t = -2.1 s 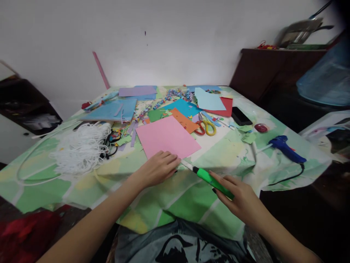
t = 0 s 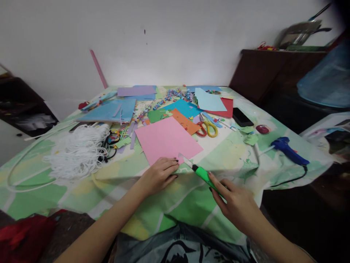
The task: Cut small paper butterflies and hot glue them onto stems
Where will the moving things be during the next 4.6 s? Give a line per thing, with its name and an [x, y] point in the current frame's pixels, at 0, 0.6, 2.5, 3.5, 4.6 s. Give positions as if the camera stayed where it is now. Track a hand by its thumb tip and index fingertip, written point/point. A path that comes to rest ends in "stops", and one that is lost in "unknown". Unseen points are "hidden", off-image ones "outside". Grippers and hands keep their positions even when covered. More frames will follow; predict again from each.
green utility knife: [205, 175] [246, 157] [249, 143] [247, 147] [247, 147]
large pink paper sheet: [168, 140] [167, 135] [166, 98] [170, 106] [170, 106]
left hand: [176, 175]/[182, 168] [155, 156]/[163, 153] [166, 109]/[165, 110] [179, 124]/[183, 124] [180, 120]/[176, 119]
right hand: [214, 189]/[209, 174] [251, 170]/[252, 155] [251, 153]/[246, 148] [182, 118]/[184, 118] [181, 117]/[183, 117]

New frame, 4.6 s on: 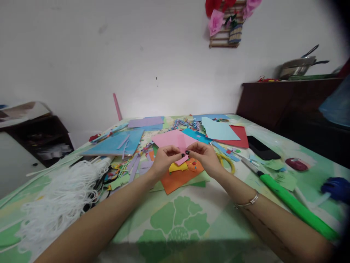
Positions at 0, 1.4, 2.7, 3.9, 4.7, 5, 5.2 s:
small pink paper piece: [182, 159] [183, 159] [183, 147] [183, 153] [184, 152] [187, 152] [179, 146]
left hand: [185, 155]/[181, 154] [185, 155]/[179, 147] [186, 155]/[179, 150] [183, 162]/[181, 156] [179, 162]/[177, 152] [187, 161]/[185, 158] [184, 154]/[177, 155]
right hand: [187, 152]/[188, 151] [186, 153]/[188, 152] [185, 155]/[188, 158] [188, 163]/[188, 164] [191, 160]/[190, 163] [190, 160]/[188, 162] [196, 156]/[192, 156]

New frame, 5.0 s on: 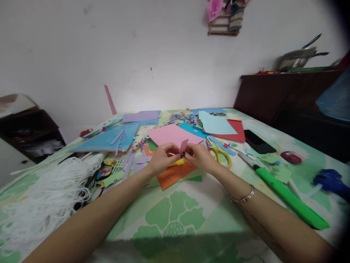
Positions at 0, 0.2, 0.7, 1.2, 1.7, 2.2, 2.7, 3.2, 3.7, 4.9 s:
small pink paper piece: [183, 147] [174, 140] [177, 155] [165, 136] [165, 135] [168, 130] [172, 131] [173, 132] [173, 132] [170, 137]
scissors with red and yellow handles: [218, 153] [218, 153] [215, 156] [217, 152] [223, 139] [199, 148] [190, 154] [188, 154] stops
left hand: [183, 156]/[181, 153] [180, 149]/[173, 150] [179, 159]/[172, 157] [170, 145]/[166, 145] [167, 142]/[161, 141] [166, 136]/[164, 135] [170, 139]/[170, 140] stops
right hand: [186, 155]/[184, 157] [193, 151]/[189, 151] [207, 156]/[214, 151] [211, 155]/[218, 154] [212, 137]/[216, 137] [191, 152]/[192, 147] [185, 162]/[183, 155] stops

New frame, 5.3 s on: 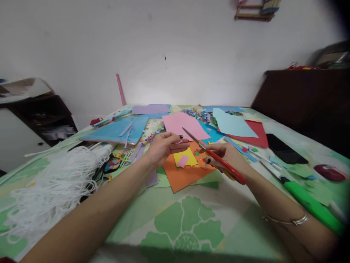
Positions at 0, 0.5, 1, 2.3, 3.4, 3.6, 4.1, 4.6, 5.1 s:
left hand: [184, 138]/[179, 141] [187, 137]/[183, 143] [189, 142]/[185, 137] [188, 139]/[185, 138] [183, 136]/[181, 135] [183, 135]/[180, 135] [188, 142]/[186, 140] stops
right hand: [202, 162]/[198, 154] [198, 161]/[198, 153] [197, 165]/[202, 155] [196, 164]/[202, 154] [200, 156]/[205, 146] [199, 159]/[203, 149] stops

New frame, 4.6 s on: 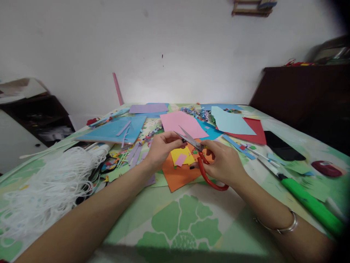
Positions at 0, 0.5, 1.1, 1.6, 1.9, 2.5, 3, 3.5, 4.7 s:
left hand: [185, 141]/[185, 139] [184, 141]/[183, 137] [182, 137]/[181, 135] [182, 136]/[180, 134] [181, 135]/[179, 133] [181, 137]/[181, 135] [181, 137]/[181, 134] [183, 141]/[178, 134] [180, 138]/[175, 131]

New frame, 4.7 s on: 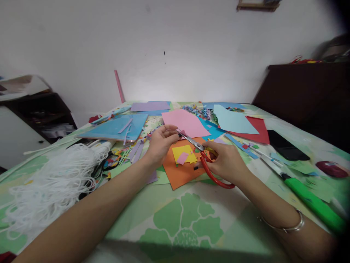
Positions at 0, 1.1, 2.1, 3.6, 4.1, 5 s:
small pink paper piece: [182, 133] [183, 133] [181, 134] [176, 133] [184, 138] [201, 151]
scissors with red and yellow handles: [206, 153] [206, 154] [206, 155] [208, 153] [240, 159] [249, 158]
left hand: [183, 136]/[177, 129] [184, 138]/[179, 132] [181, 137]/[176, 130] [176, 134]/[171, 127] [185, 140]/[183, 136] [200, 151]/[194, 148]
right hand: [195, 160]/[201, 151] [192, 165]/[198, 151] [192, 164]/[198, 151] [198, 159]/[202, 151] [235, 157]/[240, 159] [201, 149]/[205, 154]

